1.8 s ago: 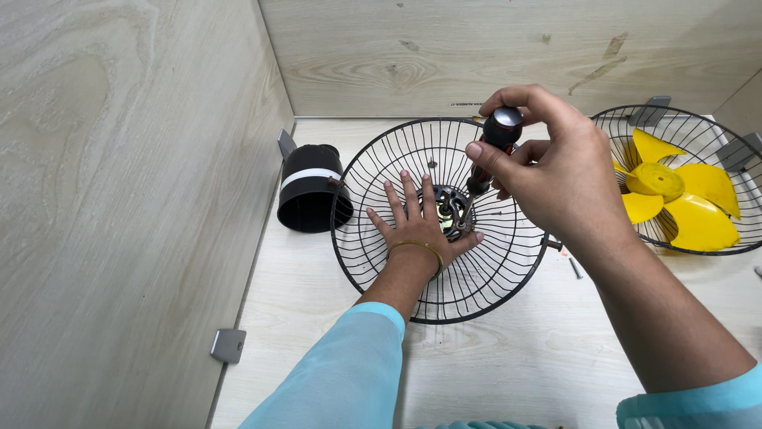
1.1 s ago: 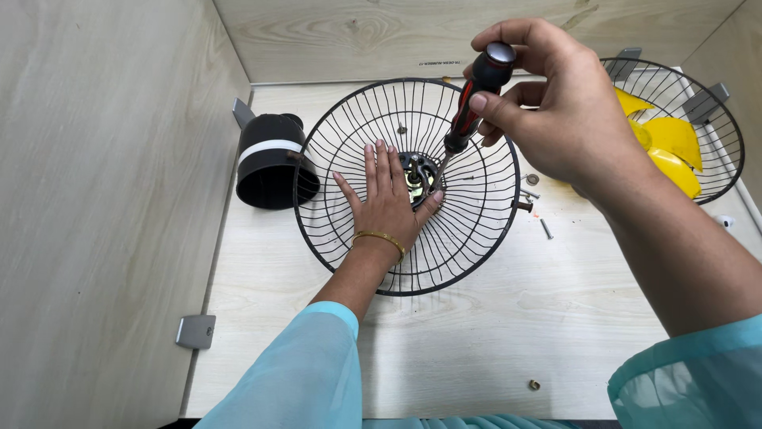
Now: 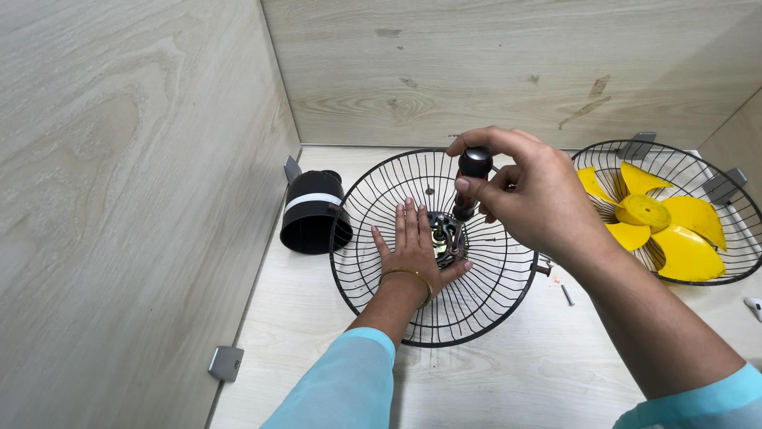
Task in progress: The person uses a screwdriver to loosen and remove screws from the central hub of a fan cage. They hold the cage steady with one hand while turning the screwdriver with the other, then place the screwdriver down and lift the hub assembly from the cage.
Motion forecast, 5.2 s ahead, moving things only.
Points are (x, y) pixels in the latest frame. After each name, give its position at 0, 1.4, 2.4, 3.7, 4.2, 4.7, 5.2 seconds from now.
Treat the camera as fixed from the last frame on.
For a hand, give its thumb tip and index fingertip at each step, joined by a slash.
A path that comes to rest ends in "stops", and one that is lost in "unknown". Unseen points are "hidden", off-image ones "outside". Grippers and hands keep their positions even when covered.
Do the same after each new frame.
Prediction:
left hand: (473, 267)/(420, 207) (469, 305)/(422, 208) stops
right hand: (460, 188)/(454, 157) (451, 192)/(457, 150) (458, 188)/(450, 148) (476, 177)/(469, 133) (485, 171)/(482, 128) (483, 186)/(478, 137) (482, 182)/(479, 131)

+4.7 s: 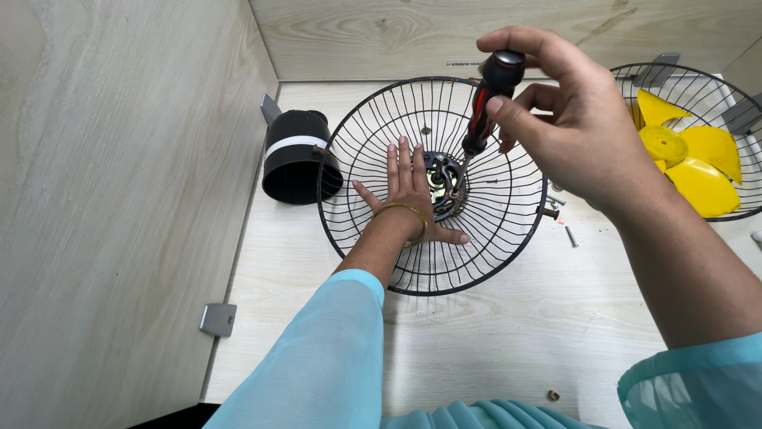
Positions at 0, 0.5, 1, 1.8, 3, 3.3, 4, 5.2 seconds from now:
black and red screwdriver: (481, 125) (475, 123) (485, 118) (472, 137) (393, 181) (388, 183) (419, 177) (621, 223)
black motor housing with white stripe: (299, 156) (299, 156) (299, 156) (295, 148) (332, 95) (337, 154) stops
left hand: (469, 246)/(415, 148) (469, 246)/(416, 145) (471, 244)/(413, 146) (332, 162)/(325, 153) (319, 127)/(346, 139) (282, 154)/(290, 154) (297, 176)/(291, 182) (565, 191)/(548, 194)
right hand: (485, 109)/(481, 44) (483, 104)/(481, 36) (491, 98)/(498, 34) (469, 108)/(484, 64) (378, 212)/(367, 172) (375, 212)/(361, 172) (409, 201)/(400, 163) (628, 151)/(630, 158)

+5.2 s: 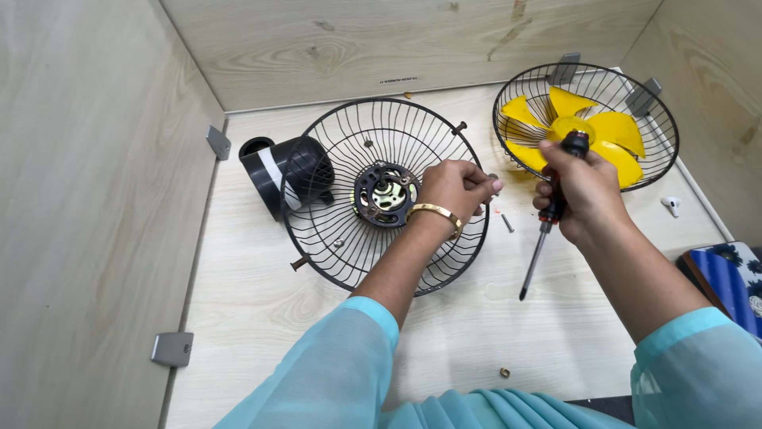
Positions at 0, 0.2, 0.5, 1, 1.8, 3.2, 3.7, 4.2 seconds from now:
black and red screwdriver: (552, 209) (559, 223) (551, 221) (554, 228) (549, 227) (433, 120) (428, 120) (426, 125)
black wire fan cage with motor hub: (386, 195) (386, 195) (386, 195) (386, 195) (391, 200) (393, 194) (402, 197) (402, 195)
small metal fastener: (494, 180) (520, 167) (503, 175) (508, 200) hidden hidden hidden hidden
left hand: (501, 184)/(488, 189) (519, 157)/(520, 179) (502, 167)/(505, 189) (456, 166)/(462, 177) (383, 175)/(373, 167) (415, 224)/(378, 164) (429, 227)/(405, 162) (431, 222)/(399, 155)
right hand: (549, 143)/(553, 149) (531, 169)/(529, 172) (512, 181)/(511, 181) (510, 198)/(519, 203) (509, 199)/(517, 205) (431, 91)/(457, 68) (414, 97)/(440, 62) (424, 105)/(429, 57)

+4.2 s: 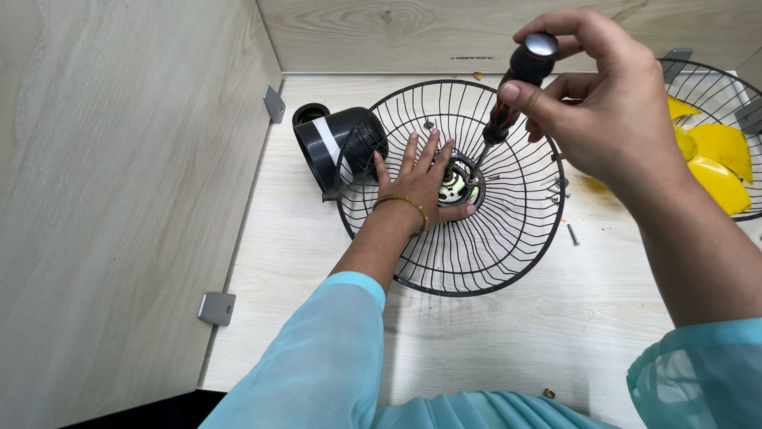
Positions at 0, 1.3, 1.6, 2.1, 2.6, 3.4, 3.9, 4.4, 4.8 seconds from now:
right hand: (508, 91)/(524, 36) (500, 93)/(516, 44) (501, 94)/(528, 33) (496, 97)/(525, 47) (497, 103)/(521, 48) (516, 80)/(537, 22) (506, 82)/(524, 27) (529, 92)/(551, 31) (506, 100)/(516, 33)

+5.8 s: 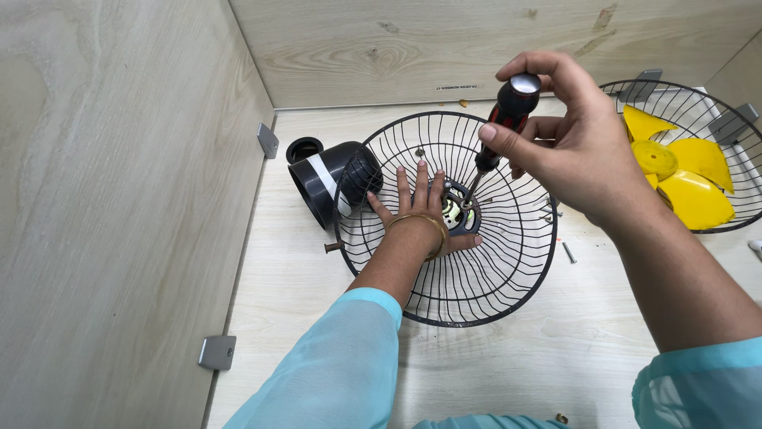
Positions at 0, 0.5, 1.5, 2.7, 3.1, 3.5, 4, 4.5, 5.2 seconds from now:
right hand: (489, 132)/(505, 74) (484, 137)/(495, 92) (494, 124)/(514, 77) (492, 121)/(498, 67) (516, 125)/(512, 66) (500, 121)/(487, 59) (499, 126)/(495, 56) (496, 121)/(485, 63) (494, 119)/(498, 70)

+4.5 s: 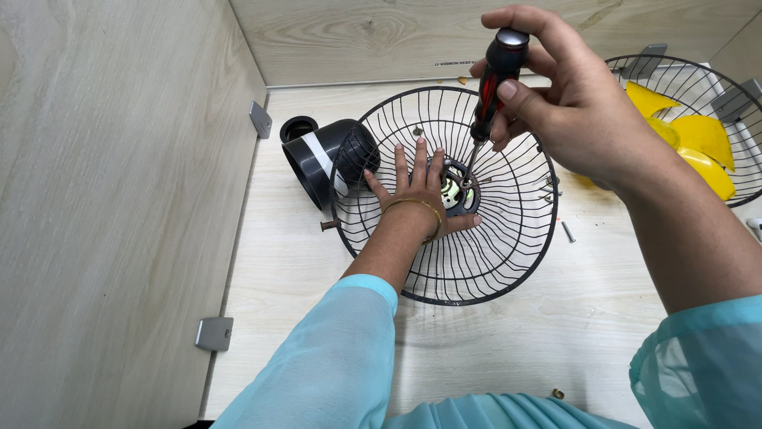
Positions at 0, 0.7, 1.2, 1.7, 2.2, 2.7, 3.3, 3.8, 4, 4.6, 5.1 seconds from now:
black and red screwdriver: (487, 111) (499, 115) (497, 121) (490, 123) (501, 116) (506, 121) (506, 120) (507, 119) (505, 112) (497, 120) (484, 117)
right hand: (500, 89)/(490, 25) (498, 87)/(503, 33) (492, 109)/(504, 49) (479, 109)/(490, 57) (489, 97)/(509, 53) (493, 104)/(520, 62) (494, 100)/(506, 55) (504, 103)/(519, 45) (503, 87)/(516, 28) (501, 98)/(536, 18) (482, 123)/(489, 42)

